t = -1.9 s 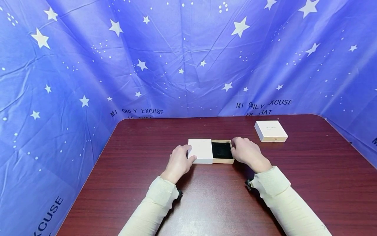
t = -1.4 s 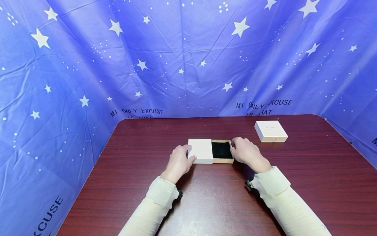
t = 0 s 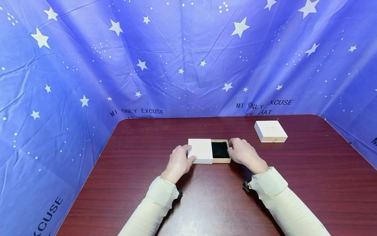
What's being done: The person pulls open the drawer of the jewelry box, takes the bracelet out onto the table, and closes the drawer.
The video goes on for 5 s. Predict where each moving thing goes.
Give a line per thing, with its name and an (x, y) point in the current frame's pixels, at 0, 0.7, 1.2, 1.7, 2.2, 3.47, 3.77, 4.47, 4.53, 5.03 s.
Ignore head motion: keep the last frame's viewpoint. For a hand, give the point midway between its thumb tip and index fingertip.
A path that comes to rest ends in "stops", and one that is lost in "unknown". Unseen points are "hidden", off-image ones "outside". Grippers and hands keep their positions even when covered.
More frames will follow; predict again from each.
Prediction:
right hand: (235, 149) (234, 149) (232, 148) (231, 149) (230, 149) (227, 151) (226, 151) (225, 152) stops

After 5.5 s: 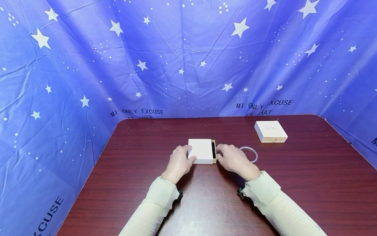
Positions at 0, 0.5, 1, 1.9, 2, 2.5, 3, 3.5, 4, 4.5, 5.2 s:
right hand: (222, 154) (220, 155) (219, 156) (219, 159) (219, 159) (218, 158) (218, 155) (218, 154) (219, 153) (228, 150) (241, 143)

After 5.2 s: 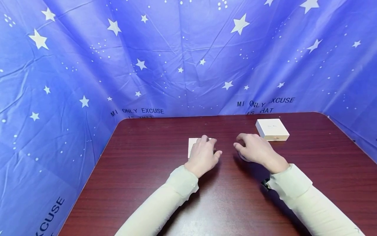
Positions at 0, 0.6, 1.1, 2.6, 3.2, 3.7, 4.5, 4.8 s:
left hand: (223, 146) (239, 144) (250, 145) (276, 141) (287, 145) (285, 147) (280, 148) (281, 150)
right hand: (241, 142) (256, 140) (265, 138) (291, 137) (292, 138) (290, 138) stops

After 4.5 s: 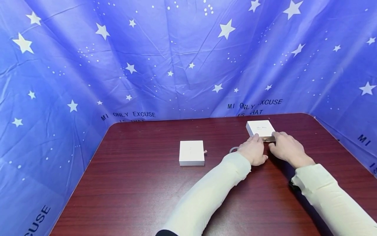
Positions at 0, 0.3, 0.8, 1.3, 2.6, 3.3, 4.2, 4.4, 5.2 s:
white jewelry box with lettered top: (262, 130) (262, 131) (264, 132) (264, 133) (266, 136) (267, 138) (268, 140) stops
left hand: (269, 148) (270, 150) (270, 151) (271, 152) (274, 157) (275, 160) (277, 164) (278, 165) (279, 167)
right hand: (278, 139) (279, 141) (280, 143) (281, 145) (284, 146) (285, 147) (287, 147) stops

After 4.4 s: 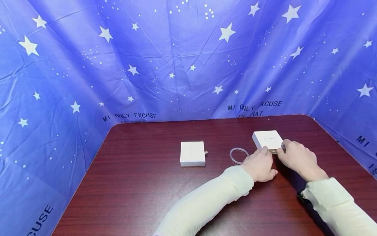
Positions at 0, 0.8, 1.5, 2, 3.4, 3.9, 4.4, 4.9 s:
white jewelry box with lettered top: (268, 141) (269, 143) (270, 144) (270, 144) (271, 145) (272, 146) (272, 147) (273, 149)
left hand: (278, 165) (279, 167) (281, 170) (280, 166) (271, 146) (271, 149) (273, 151) (275, 153)
right hand: (287, 148) (288, 150) (290, 151) (291, 151) (290, 153) (290, 153) (292, 153) (293, 153)

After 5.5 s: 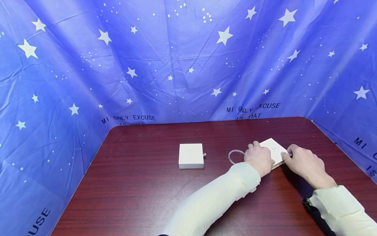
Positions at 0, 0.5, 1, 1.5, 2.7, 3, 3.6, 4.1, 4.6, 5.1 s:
white jewelry box with lettered top: (273, 153) (272, 155) (272, 156) (273, 158) (275, 161) (275, 161) (277, 163) (277, 165) (277, 168) (277, 169)
left hand: (275, 159) (275, 161) (273, 164) (270, 161) (271, 162) (271, 163) (273, 164) (273, 167) (272, 170) (272, 172)
right hand: (292, 155) (289, 155) (289, 156) (289, 156) (288, 155) (287, 156) (287, 157) (287, 158) (286, 159) (286, 161)

